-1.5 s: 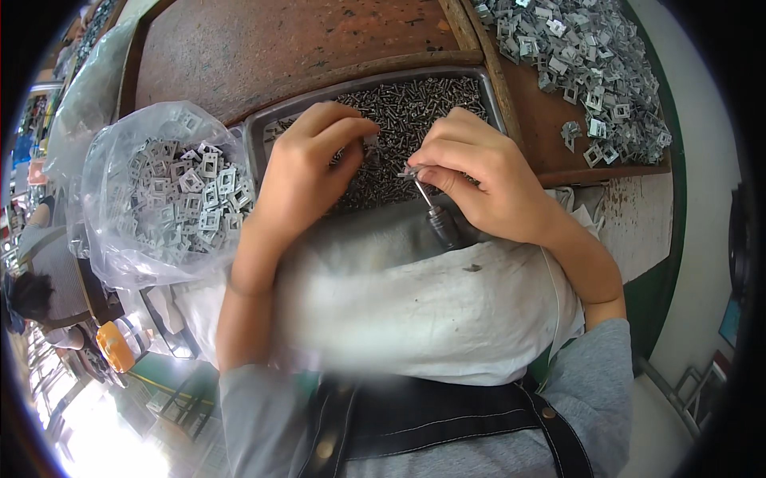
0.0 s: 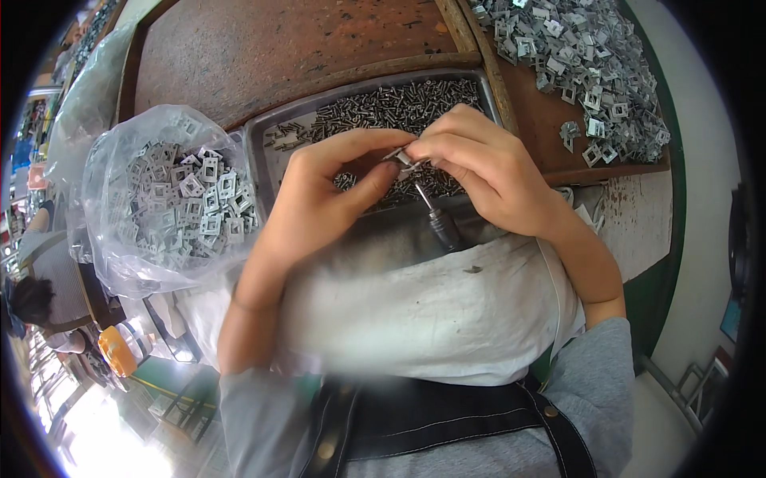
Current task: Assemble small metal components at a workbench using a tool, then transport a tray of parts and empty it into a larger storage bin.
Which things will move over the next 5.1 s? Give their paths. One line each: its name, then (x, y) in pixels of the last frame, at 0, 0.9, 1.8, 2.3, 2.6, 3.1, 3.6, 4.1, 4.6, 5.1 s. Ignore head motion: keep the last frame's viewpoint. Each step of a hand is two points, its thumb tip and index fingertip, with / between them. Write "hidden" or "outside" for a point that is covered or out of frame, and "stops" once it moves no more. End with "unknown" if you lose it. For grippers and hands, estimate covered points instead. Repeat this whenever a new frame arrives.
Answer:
small metal bracket assembly: (405, 160) (401, 173) (403, 160) (397, 155) (396, 146) (399, 169) (402, 170) (400, 164) (410, 164) (405, 159)
left hand: (391, 170)/(400, 143) (379, 164)/(397, 141) (370, 147)/(400, 126) (377, 154)/(390, 122) (394, 166)/(383, 121) (379, 162)/(395, 143) unknown
right hand: (433, 164)/(424, 152) (427, 163)/(423, 140) (425, 158)/(427, 130) (425, 155)/(429, 133) (424, 165)/(421, 144) (429, 176)/(422, 170) (435, 179)/(426, 172) (434, 156)/(422, 144) (442, 156)/(433, 122) (441, 157)/(433, 121)

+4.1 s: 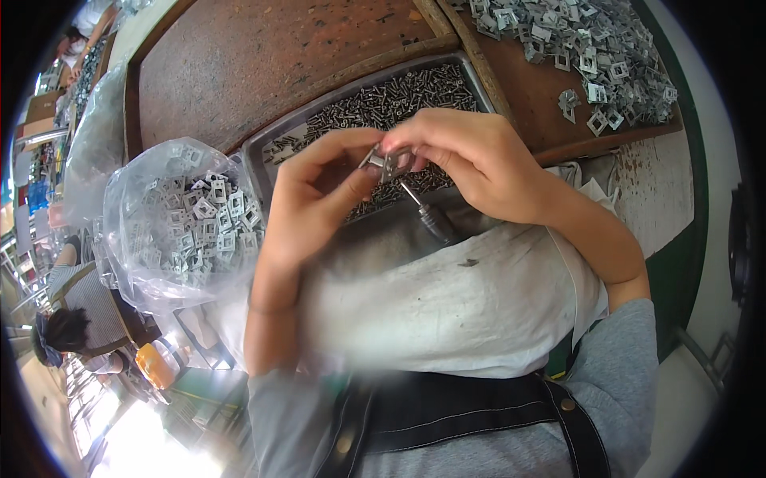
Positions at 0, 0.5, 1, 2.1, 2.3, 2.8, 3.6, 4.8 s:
left hand: (377, 174)/(383, 141) (360, 158)/(392, 132) (342, 141)/(393, 124) (349, 115)/(379, 87) (333, 121)/(363, 99) (351, 136)/(377, 119) (407, 170)/(430, 144) (304, 378)/(302, 376)
right hand: (420, 150)/(404, 140) (427, 149)/(407, 118) (423, 151)/(406, 117) (571, 1)/outside (443, 80)/(435, 65) (458, 91)/(455, 86) (484, 94)/(478, 86) (404, 394)/(410, 392)

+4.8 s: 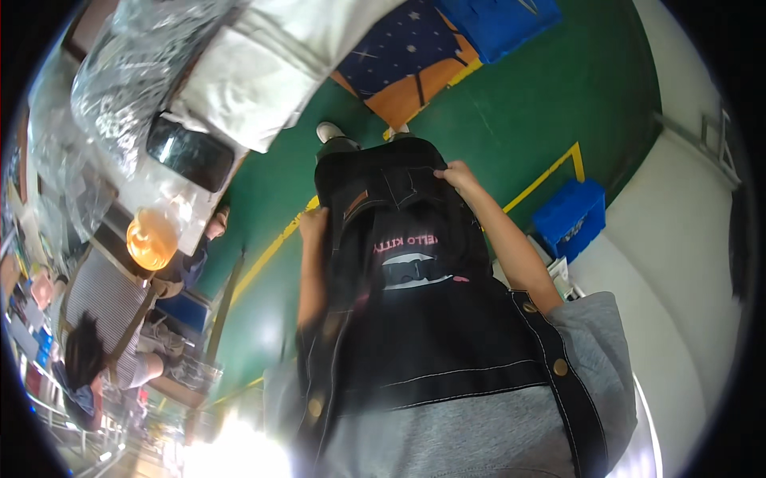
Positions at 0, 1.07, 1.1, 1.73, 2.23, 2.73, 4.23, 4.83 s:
left hand: (321, 210)/(319, 214) (517, 85)/(512, 78) (503, 78)/(498, 72) (381, 202)/(378, 202) (618, 20)/(616, 18) (420, 201)/(421, 203) outside outside
right hand: (430, 171)/(435, 173) (577, 127)/(577, 122) (574, 130)/(574, 124) (581, 123)/(577, 112) unknown

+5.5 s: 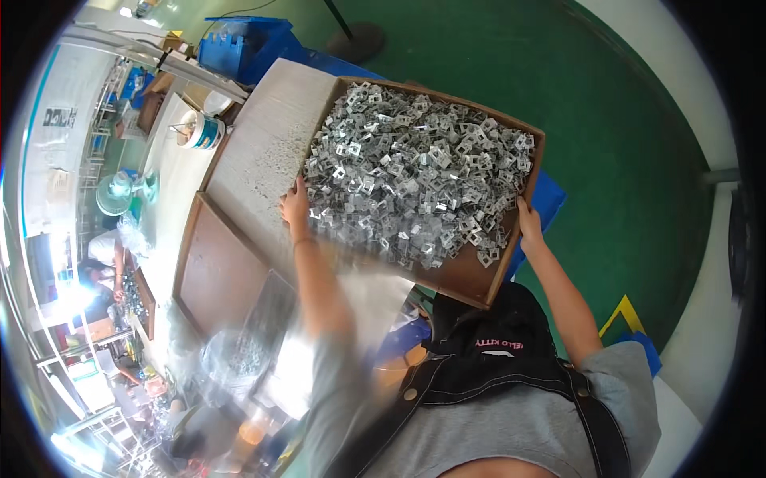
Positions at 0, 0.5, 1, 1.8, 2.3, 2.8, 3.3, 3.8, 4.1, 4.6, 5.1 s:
shallow wooden tray: (416, 182) (410, 188) (404, 183) (423, 176) (435, 140) (467, 128) (470, 137) (459, 144) (473, 147) (465, 148) (458, 156)
pile of metal brackets: (416, 173) (412, 184) (410, 184) (429, 178) (450, 162) (473, 163) (475, 178) (468, 190) (472, 187) (451, 169) (442, 175)
left hand: (294, 182)/(288, 191) (303, 201)/(292, 214) (304, 158)/(312, 169) (357, 97)/(354, 102) (418, 56)/(422, 68) (530, 72)/(524, 83) (545, 93)/(534, 108) (547, 93)/(538, 102) (550, 101)/(539, 112) (544, 96)/(527, 101) (537, 108)/(521, 112)
right hand: (516, 195)/(515, 202) (521, 188)/(526, 199) (522, 197)/(528, 203) (510, 232)/(508, 248) (472, 280)/(464, 288) (419, 279)/(412, 285) (392, 288)/(383, 293) (396, 281)/(386, 288) (384, 281)/(374, 287) (378, 265)/(367, 263) (372, 265)/(362, 260)

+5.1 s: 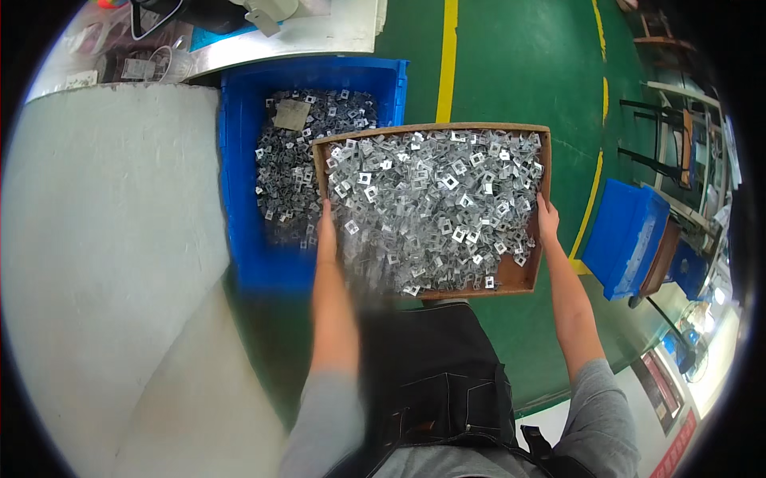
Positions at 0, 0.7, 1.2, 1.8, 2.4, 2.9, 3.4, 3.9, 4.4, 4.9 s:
shallow wooden tray: (436, 212) (445, 209) (458, 231) (530, 334) (439, 286) (443, 267) (430, 270) (416, 279) (409, 283) (460, 291)
pile of metal brackets: (432, 210) (429, 190) (404, 191) (322, 199) stops
yellowish paper slip: (291, 115) (291, 115) (291, 115) (291, 115) hidden hidden (330, 93) outside (428, 1) outside
left hand: (326, 201)/(334, 208) (315, 409)/(309, 397) outside/(414, 473) (538, 386)/(516, 392) (475, 413)/(456, 413) (471, 427)/(450, 432) (461, 430)/(441, 432) (451, 424)/(429, 422) (447, 422)/(425, 419) (476, 393)/(464, 396)
right hand: (540, 193)/(539, 201) (544, 165)/(548, 171) (544, 197)/(552, 189) (542, 328)/(568, 289) (458, 112)/(448, 122) (339, 104)/(334, 104) (351, 92)/(345, 94) outside (460, 14)/(451, 8) (460, 192)/(411, 155)

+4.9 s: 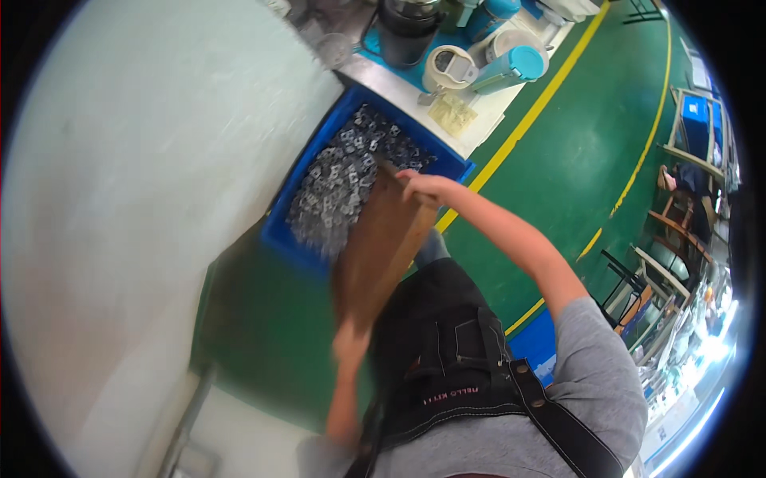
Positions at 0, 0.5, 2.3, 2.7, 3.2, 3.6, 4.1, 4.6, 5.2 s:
shallow wooden tray: (383, 249) (417, 283) (381, 377) (404, 401) (461, 431) (446, 449) (433, 456) (443, 426) (456, 451)
left hand: (362, 330)/(354, 325) (369, 360)/(363, 351) (419, 367)/(421, 362) (430, 402)/(432, 402) (495, 421)/(500, 418) (531, 440)/(539, 434) outside (538, 477)/(544, 475) outside
right hand: (403, 198)/(396, 179) (474, 229)/(459, 212) (346, 394)/(344, 390) (363, 419)/(356, 407) (446, 441)/(434, 437) (440, 456)/(430, 451) (427, 462)/(416, 457) (430, 429)/(426, 425) (451, 459)/(450, 456)

